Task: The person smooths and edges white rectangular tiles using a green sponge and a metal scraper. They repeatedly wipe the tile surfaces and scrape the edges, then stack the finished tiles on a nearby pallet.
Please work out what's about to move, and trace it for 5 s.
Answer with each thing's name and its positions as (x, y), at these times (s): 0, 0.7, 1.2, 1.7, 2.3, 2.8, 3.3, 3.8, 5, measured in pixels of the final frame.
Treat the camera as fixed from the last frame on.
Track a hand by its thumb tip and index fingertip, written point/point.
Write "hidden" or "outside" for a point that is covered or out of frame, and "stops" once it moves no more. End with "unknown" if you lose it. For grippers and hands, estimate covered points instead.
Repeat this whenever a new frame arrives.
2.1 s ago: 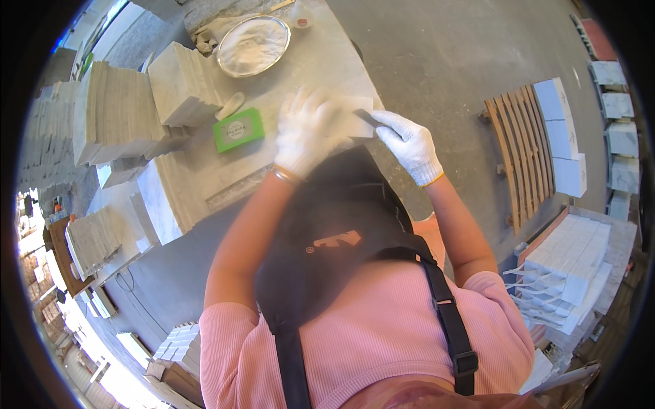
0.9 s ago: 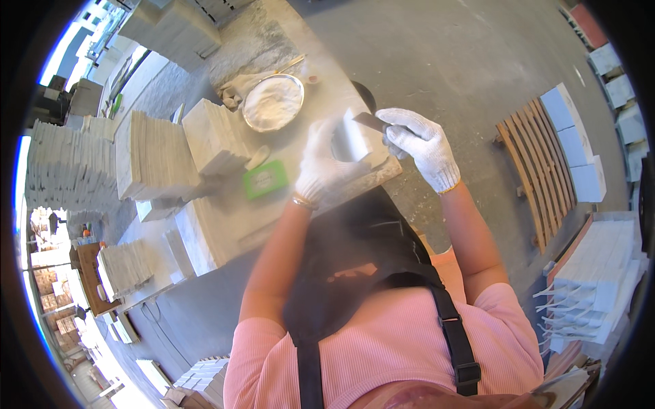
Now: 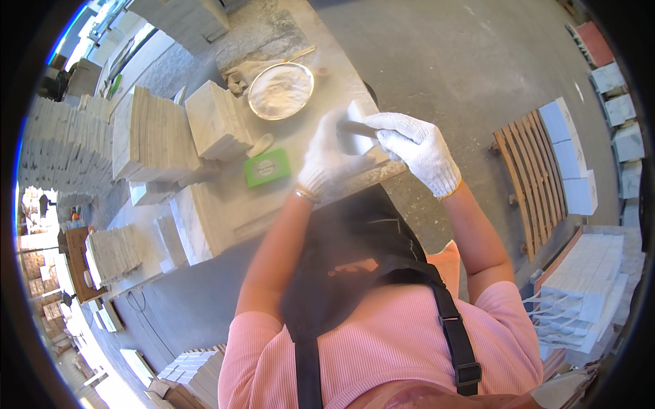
white rectangular marble tile: (356, 131) (353, 128) (348, 135) (347, 135) (343, 136) (344, 132) (355, 141) (371, 160) (362, 160)
flat metal scraper blade: (360, 129) (377, 130) (347, 121) (344, 123) (337, 127) (359, 123) (425, 125) (447, 138) (393, 164)
left hand: (369, 156)/(340, 110) (371, 156)/(330, 110) (366, 155)/(321, 115) (367, 154)/(323, 116) (369, 150)/(320, 115) (368, 151)/(318, 115) (351, 135)/(363, 119) (366, 139)/(369, 148) (353, 154)/(353, 166)
right hand: (381, 137)/(368, 121) (397, 151)/(386, 131) (372, 128)/(359, 117) (371, 132)/(358, 117) (356, 140)/(345, 122) (383, 135)/(371, 117) (429, 148)/(425, 124) (455, 154)/(451, 148) (404, 183)/(400, 152)

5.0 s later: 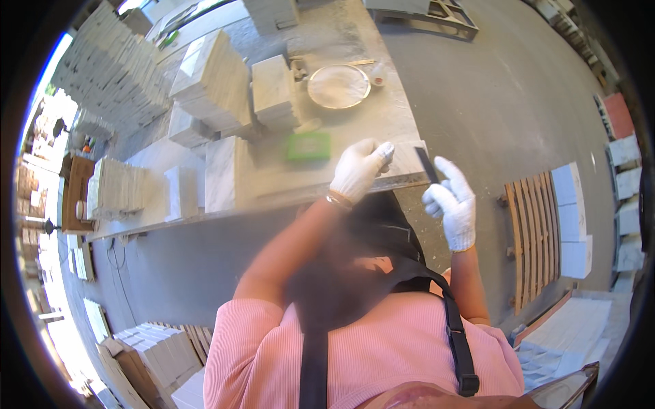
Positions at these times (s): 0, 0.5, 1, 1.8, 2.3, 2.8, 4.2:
white rectangular marble tile: (399, 160) (404, 166) (408, 174) (418, 163) stops
flat metal scraper blade: (427, 166) (353, 102) (355, 96) stops
green sanding sponge: (308, 146) (308, 146) (300, 153) (457, 168) (451, 160) (440, 159) (440, 160)
left hand: (393, 151)/(389, 164) (396, 188)/(392, 158) (387, 194)/(387, 169) (406, 181)/(412, 151) (409, 186)/(416, 155) stops
right hand: (432, 185)/(433, 160) (358, 107)/(360, 100) (313, 171)/(303, 150) (460, 168)/(464, 154) (447, 161)/(454, 150) (439, 164)/(451, 148) (439, 166)/(450, 150)

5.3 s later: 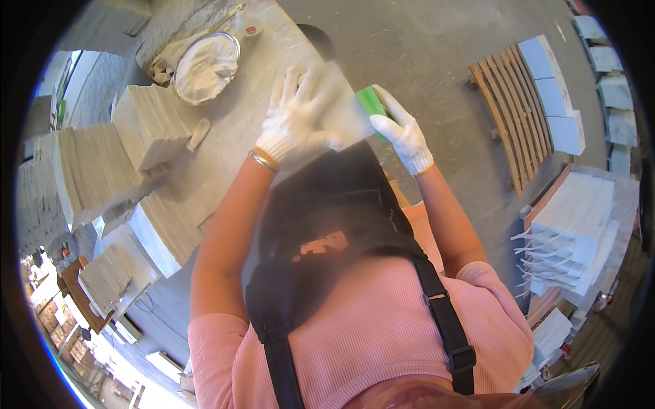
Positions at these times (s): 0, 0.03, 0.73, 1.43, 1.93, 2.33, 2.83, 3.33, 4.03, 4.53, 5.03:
white rectangular marble tile: (338, 110) (338, 110) (340, 110) (341, 110) (340, 110) (340, 111) (341, 110) (335, 108) (340, 107) (341, 112) (325, 117)
green sanding sponge: (372, 107) (370, 104) (372, 108) (375, 113) (371, 104) (371, 104) (378, 110) (372, 115) (377, 107) (403, 111) (401, 105)
left hand: (346, 149)/(332, 86) (346, 149)/(332, 86) (348, 148)/(332, 86) (349, 149)/(332, 86) (347, 148)/(331, 85) (348, 146)/(331, 84) (347, 146)/(330, 86) (347, 147)/(331, 85) (346, 147)/(331, 84) (338, 148)/(351, 84) (317, 132)/(319, 88)
right hand: (376, 118)/(375, 89) (372, 114)/(372, 86) (369, 123)/(375, 88) (374, 127)/(380, 96) (373, 117)/(376, 89) (373, 115)/(373, 88) (380, 116)/(379, 91) (372, 132)/(376, 97) (381, 110)/(379, 88) (409, 113)/(405, 93) (401, 119)/(395, 92)

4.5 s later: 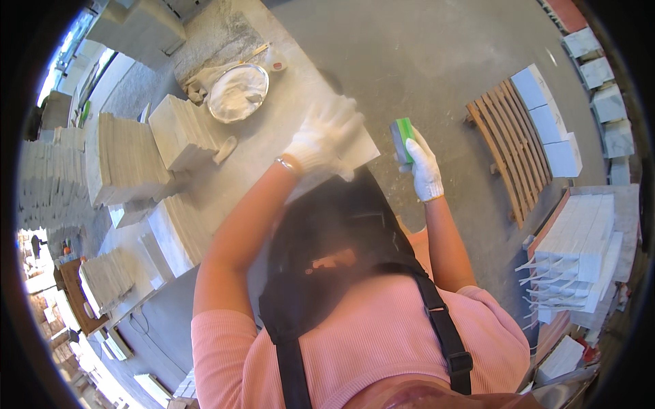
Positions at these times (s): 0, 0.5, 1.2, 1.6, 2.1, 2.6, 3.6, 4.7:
white rectangular marble tile: (350, 141) (336, 146) (314, 167) (341, 166) (349, 184) (368, 182) (381, 197) (370, 167)
green sanding sponge: (403, 140) (403, 134) hidden hidden (300, 142) stops
left hand: (347, 173)/(359, 117) (329, 160)/(332, 120) (314, 172)/(293, 126) (343, 182)/(334, 130) (341, 181)/(332, 171) (354, 185)/(347, 177) (367, 190)/(364, 187) (345, 164)/(360, 160)
right hand: (408, 142)/(405, 127) (401, 145)/(396, 124) (313, 140)/(321, 105) (356, 141)/(351, 131) (367, 162)/(368, 146) (434, 145)/(431, 134) (412, 151)/(393, 147) (393, 164)/(381, 149)

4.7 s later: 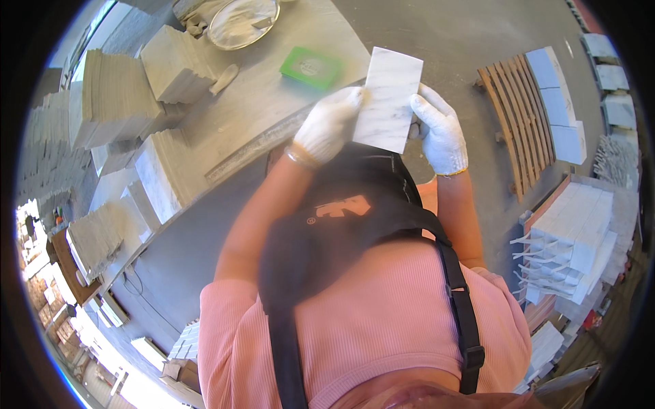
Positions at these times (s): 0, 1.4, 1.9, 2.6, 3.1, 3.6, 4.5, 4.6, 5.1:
white rectangular marble tile: (388, 100) (154, 184) (164, 172) hidden hidden hidden hidden hidden hidden
left hand: (361, 93)/(377, 93) (137, 198)/(138, 182) (169, 160)/(134, 159) (159, 148)/(131, 128) (165, 86)/(167, 61) (107, 351)/(69, 319) unknown
right hand: (414, 98)/(401, 84) (336, 140)/(322, 98) (343, 131)/(332, 97) (337, 139)/(326, 106) (432, 122)/(425, 108) unknown

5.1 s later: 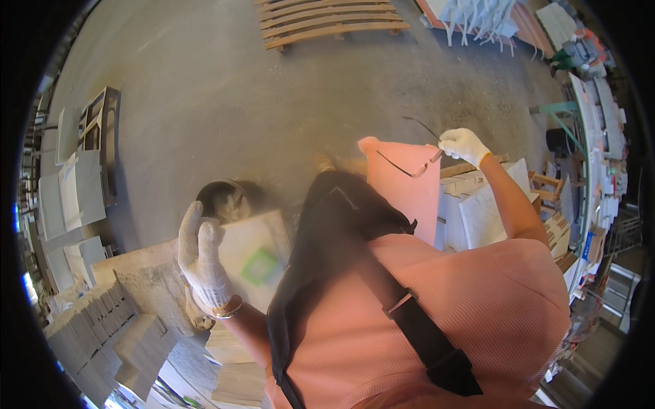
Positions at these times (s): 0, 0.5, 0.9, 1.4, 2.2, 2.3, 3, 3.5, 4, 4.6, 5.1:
left hand: (203, 221)/(194, 207) (223, 161)/(210, 149) (197, 108)/(189, 108) (150, 129)/(149, 135) (83, 66)/(77, 69) (79, 72)/(73, 76) unknown
right hand: (442, 146)/(441, 149) (422, 193)/(422, 192) (428, 165)/(430, 165) (316, 33)/(318, 28) outside outside outside unknown

